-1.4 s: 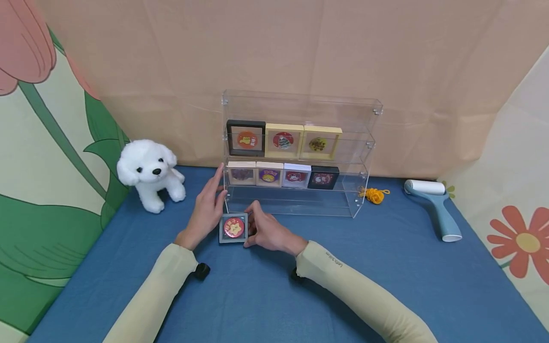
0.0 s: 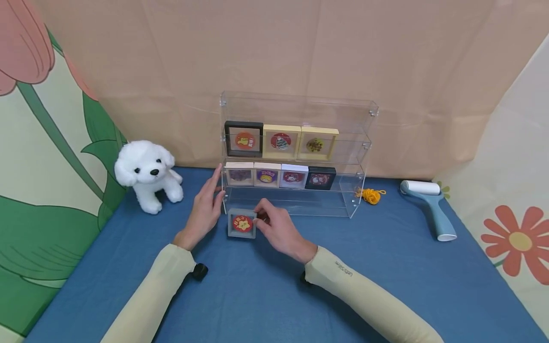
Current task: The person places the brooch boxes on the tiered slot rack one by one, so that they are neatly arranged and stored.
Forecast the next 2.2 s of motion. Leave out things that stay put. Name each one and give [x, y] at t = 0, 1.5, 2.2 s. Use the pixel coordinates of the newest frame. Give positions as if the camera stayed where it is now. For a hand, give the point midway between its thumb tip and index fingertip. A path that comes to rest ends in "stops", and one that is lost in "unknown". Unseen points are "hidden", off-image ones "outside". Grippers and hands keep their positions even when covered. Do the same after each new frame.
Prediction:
gray brooch box with red and yellow badge: [242, 224] [242, 186] hidden
right hand: [250, 217] [250, 186] unknown

